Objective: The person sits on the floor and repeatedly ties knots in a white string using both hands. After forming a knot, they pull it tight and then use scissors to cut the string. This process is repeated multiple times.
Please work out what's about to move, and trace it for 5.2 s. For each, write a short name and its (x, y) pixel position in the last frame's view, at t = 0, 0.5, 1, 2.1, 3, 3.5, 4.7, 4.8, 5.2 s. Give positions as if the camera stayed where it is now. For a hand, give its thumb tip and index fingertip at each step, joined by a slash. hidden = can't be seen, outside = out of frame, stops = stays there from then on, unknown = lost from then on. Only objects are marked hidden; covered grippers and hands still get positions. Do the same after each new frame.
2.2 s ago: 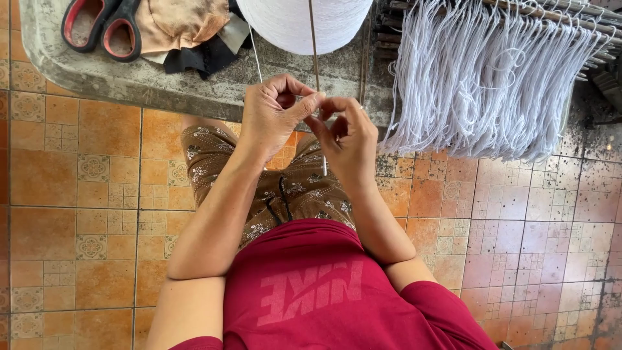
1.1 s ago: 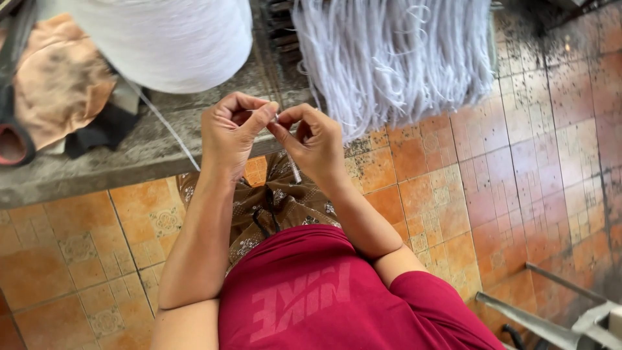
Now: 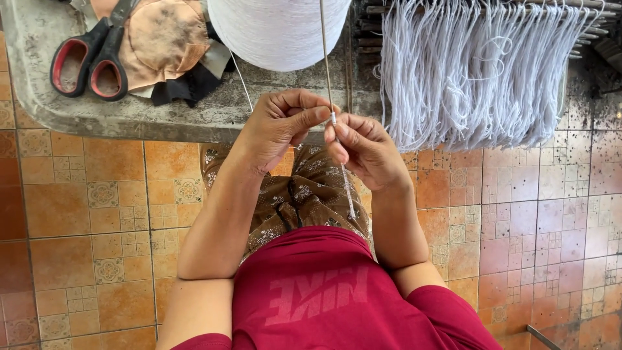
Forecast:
thin wooden stick: (330, 99) (316, 89) (303, 95) (301, 95) (302, 69) (299, 77) (292, 82) (282, 75) (287, 76)
white string: (248, 97) (244, 93) (243, 96) (241, 90) (242, 82) (239, 83) (240, 79) (239, 72) (237, 81)
left hand: (331, 109)/(329, 106) (317, 106)/(314, 102) (326, 121)/(320, 115) (310, 102)/(308, 101) (312, 99)/(308, 96) (314, 99)/(311, 99) (304, 91)/(300, 87) (296, 91)/(289, 86) (294, 97)/(293, 98)
right hand: (337, 124)/(327, 134) (322, 127)/(313, 132) (323, 130)/(306, 138) (313, 125)/(309, 138) (310, 115)/(307, 116) (309, 115)/(301, 122) (308, 110)/(294, 125) (315, 109)/(300, 100) (415, 339)/(387, 340)

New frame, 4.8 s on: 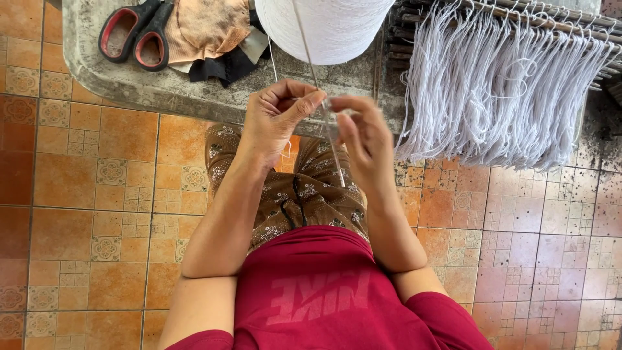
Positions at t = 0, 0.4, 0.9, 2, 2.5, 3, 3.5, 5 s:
thin wooden stick: (315, 80) (320, 82) (318, 79) (339, 77) (332, 86) (330, 91) (335, 92) (324, 93)
white string: (275, 72) (271, 80) (271, 81) (272, 78) (272, 86) stops
left hand: (326, 96)/(320, 91) (323, 103)/(322, 103) (335, 97)/(324, 96) (344, 90)/(338, 86) (345, 105)/(344, 97) (340, 101)/(338, 96) (342, 101)/(339, 96) (328, 103)/(326, 100)
right hand: (343, 116)/(329, 106) outside (318, 117)/(329, 101) (345, 99)/(338, 104) (337, 115)/(321, 121) (343, 114)/(333, 124) (338, 118)/(334, 123) (335, 117)/(325, 125)

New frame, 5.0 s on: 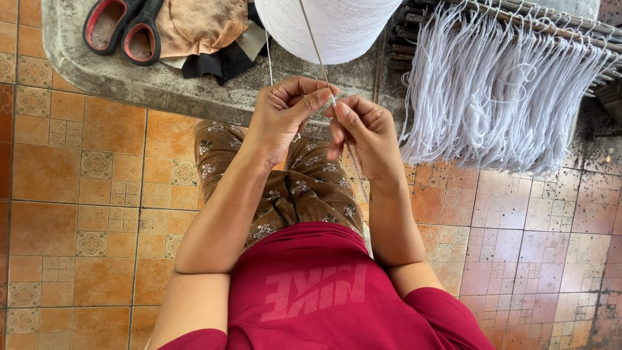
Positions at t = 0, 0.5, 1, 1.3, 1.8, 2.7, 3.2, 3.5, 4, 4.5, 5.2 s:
thin wooden stick: (328, 83) (324, 77) (321, 82) (323, 82) (321, 83) (341, 100) (328, 88) (331, 94) (327, 92) (335, 96) (335, 87)
left hand: (332, 93)/(329, 89) (329, 86)/(326, 85) (332, 91)/(324, 88) (329, 90)/(327, 87) (329, 91)/(324, 88) (343, 99)/(342, 98) (341, 101)/(334, 100) (340, 104)/(336, 98) (342, 107)/(334, 99) (344, 102)/(344, 94) (345, 99)/(344, 94)
right hand: (338, 108)/(327, 116) (338, 102)/(329, 109) (332, 104)/(335, 105) (339, 106)/(327, 115) (333, 107)/(332, 117) (343, 124)/(327, 134) (333, 113)/(329, 115) (347, 118)/(331, 131) (333, 121)/(328, 118) (349, 120)/(331, 123) (341, 112)/(329, 118)

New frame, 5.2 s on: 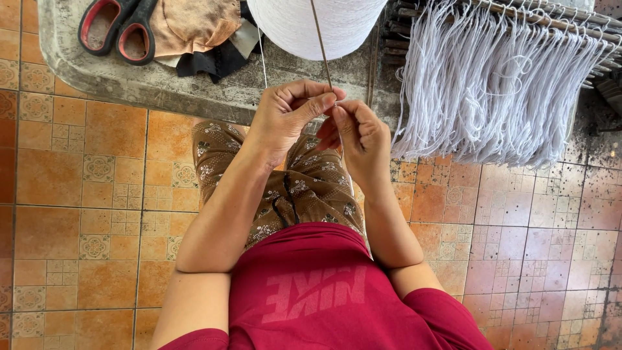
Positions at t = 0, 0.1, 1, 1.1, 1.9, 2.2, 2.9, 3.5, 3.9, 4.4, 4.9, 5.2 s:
thin wooden stick: (330, 86) (331, 82) (342, 77) (342, 80) (335, 83) (330, 78) (327, 76) (335, 78) (331, 76) (326, 81) (327, 85) (328, 88)
white string: (265, 78) (265, 74) (262, 63) (262, 62) (260, 69) stops
left hand: (340, 98)/(339, 93) (337, 94)/(331, 90) (339, 90)/(343, 78) (338, 90)/(344, 79) (341, 81)/(341, 75) (336, 83)/(332, 79) (336, 80)/(332, 77) (340, 82)/(336, 75) (336, 82)/(330, 75) (336, 86)/(328, 82) (338, 88)/(333, 87) (333, 95)/(333, 82)
right hand: (336, 110)/(325, 116) (333, 110)/(324, 116) (348, 102)/(344, 111) (352, 104)/(341, 110) (349, 101)/(331, 112) (328, 100)/(335, 85) (338, 100)/(332, 89) (346, 98)/(334, 99) (327, 105)/(329, 92) (327, 103)/(325, 104) (337, 108)/(322, 113) (343, 111)/(329, 117)

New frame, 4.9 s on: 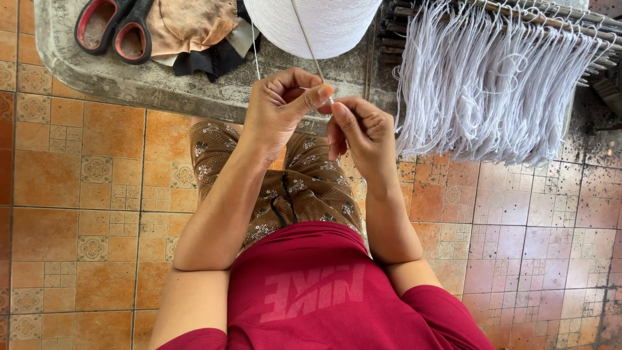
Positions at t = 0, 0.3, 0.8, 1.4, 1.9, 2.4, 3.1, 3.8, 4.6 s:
white string: (258, 71) (258, 70) (259, 71) (259, 69) (256, 71) (257, 72) (262, 72) (257, 65) (267, 63)
right hand: (335, 107)/(320, 111) (341, 109)/(327, 116) (342, 110)/(328, 120) (339, 112)/(326, 125) (337, 109)/(328, 114) (338, 103)/(333, 109) (324, 106)/(324, 101) (329, 94)/(336, 92) (333, 88)/(335, 91)

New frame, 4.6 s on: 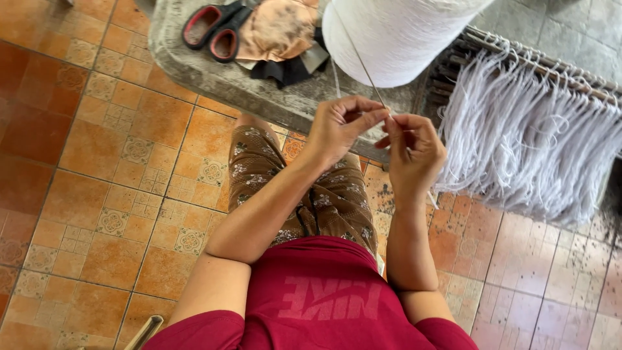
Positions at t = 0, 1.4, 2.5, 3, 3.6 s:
thin wooden stick: (385, 107) (385, 113) (385, 116) (381, 117) (373, 112)
left hand: (390, 113)/(386, 108) (391, 121)/(390, 116) (393, 122)/(392, 115) (387, 126)/(385, 117) (384, 119)/(375, 113)
right hand: (390, 119)/(392, 123) (393, 132)/(382, 137) (396, 129)/(394, 130) (386, 135)/(372, 142) (374, 135)/(374, 130)

